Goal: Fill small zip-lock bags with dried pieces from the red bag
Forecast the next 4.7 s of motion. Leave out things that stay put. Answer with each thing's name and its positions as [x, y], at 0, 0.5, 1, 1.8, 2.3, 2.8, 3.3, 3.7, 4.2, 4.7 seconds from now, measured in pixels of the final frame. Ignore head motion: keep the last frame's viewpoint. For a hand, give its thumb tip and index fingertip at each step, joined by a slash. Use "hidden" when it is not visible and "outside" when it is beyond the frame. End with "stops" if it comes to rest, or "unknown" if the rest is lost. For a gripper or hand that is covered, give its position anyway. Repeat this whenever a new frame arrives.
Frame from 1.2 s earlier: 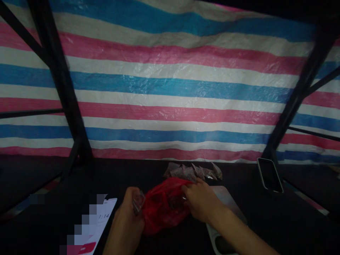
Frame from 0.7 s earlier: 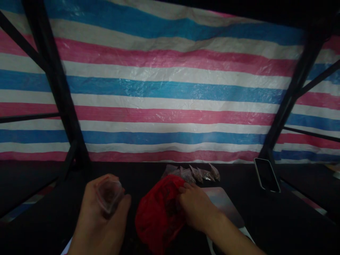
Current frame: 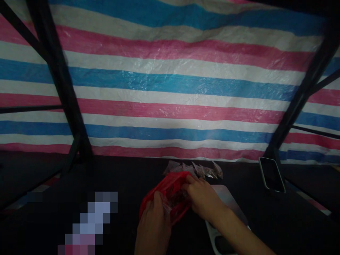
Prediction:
red plastic bag: [167, 197] [174, 193] [171, 191] [175, 187] [179, 178] [179, 178] [179, 178] [177, 183] [171, 188] [175, 191]
small clear zip-lock bag: [166, 207] [157, 200] [152, 198] [150, 196] [171, 202] [170, 198] [170, 198] [170, 201] [166, 202] [164, 199]
small clear plastic scoop: hidden hidden hidden [181, 199] [189, 194] [187, 191] [185, 188] [185, 202] [180, 196] [186, 194]
left hand: [160, 208]/[166, 203] [162, 197]/[163, 195] [160, 200]/[160, 196] [152, 186]/[152, 189] [173, 199]/[175, 197] [177, 195]/[174, 188] [172, 191]/[172, 191] [165, 197]/[171, 197] [160, 201]/[167, 195] [160, 200]/[165, 193]
right hand: [192, 195]/[182, 193] [190, 203]/[177, 195] [175, 206]/[167, 198] [183, 205]/[177, 196] [191, 201]/[184, 189] [182, 196]/[159, 191] [193, 191]/[179, 187] [195, 203]/[180, 202] [190, 200]/[178, 194] [194, 196]/[183, 190]

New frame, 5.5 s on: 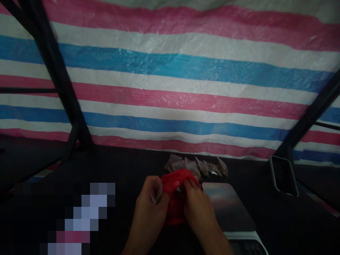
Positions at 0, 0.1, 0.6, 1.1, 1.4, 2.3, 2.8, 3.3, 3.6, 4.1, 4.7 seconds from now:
red plastic bag: [177, 196] [174, 196] [170, 196] [174, 199] [178, 200] [172, 208] [162, 205] [166, 206] [158, 203] [162, 203] [158, 197]
small clear zip-lock bag: [156, 191] [151, 191] [147, 190] [155, 194] [158, 191] [144, 192] [128, 181] [122, 193] [177, 198] [180, 202] [163, 191]
small clear plastic scoop: [180, 190] [176, 191] [181, 189] [183, 188] [183, 191] [181, 201] hidden hidden hidden hidden hidden
left hand: [165, 189]/[162, 186] [162, 188]/[159, 186] [153, 189]/[150, 186] [160, 198]/[160, 189] [172, 186]/[164, 189] [153, 194]/[144, 183] [134, 186]/[125, 176] [146, 187]/[131, 183] [174, 207]/[181, 193] [176, 209]/[182, 198] [170, 194]/[166, 187]
right hand: [191, 197]/[180, 186] [186, 197]/[178, 186] [186, 197]/[179, 186] [185, 194]/[180, 185] [181, 199]/[174, 190] [185, 206]/[177, 199] [196, 218]/[188, 211] [195, 210]/[188, 204] [199, 207]/[186, 197] [200, 210]/[184, 200] [190, 212]/[176, 204]

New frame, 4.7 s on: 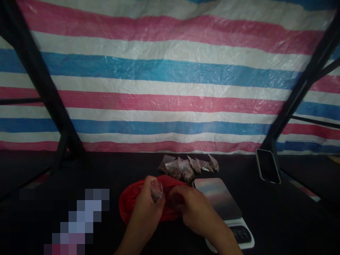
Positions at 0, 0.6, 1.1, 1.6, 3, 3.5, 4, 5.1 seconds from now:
red plastic bag: [151, 200] [151, 200] [151, 200] [151, 200] [162, 189] [167, 187] stops
small clear zip-lock bag: [156, 191] [163, 196] [148, 190] [164, 189] [195, 177] [210, 196] [209, 191] [198, 198]
left hand: [162, 193]/[159, 187] [172, 188]/[171, 184] [158, 181]/[153, 180] unknown
right hand: [183, 208]/[169, 202] [177, 191]/[156, 184] [176, 188]/[166, 174] [170, 192]/[169, 197] [192, 177]/[186, 166] [220, 178]/[214, 178] [213, 176]/[212, 181] [206, 181]/[205, 171]

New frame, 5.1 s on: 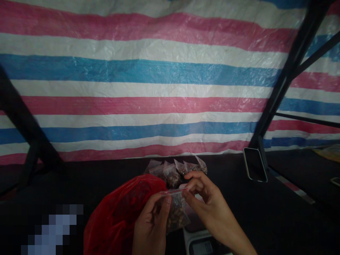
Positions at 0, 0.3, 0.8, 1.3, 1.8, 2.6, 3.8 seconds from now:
left hand: [171, 194]/[173, 195] [171, 196]/[175, 196] [172, 196]/[174, 195] [172, 196]/[176, 195] [170, 195]/[174, 196] [168, 197]/[172, 198] [175, 201]/[177, 201]
right hand: [183, 190]/[184, 179] [181, 190]/[185, 184] [177, 192]/[181, 180] [176, 193]/[178, 178] [174, 196]/[176, 177] [173, 197]/[174, 176] [175, 197]/[179, 176]

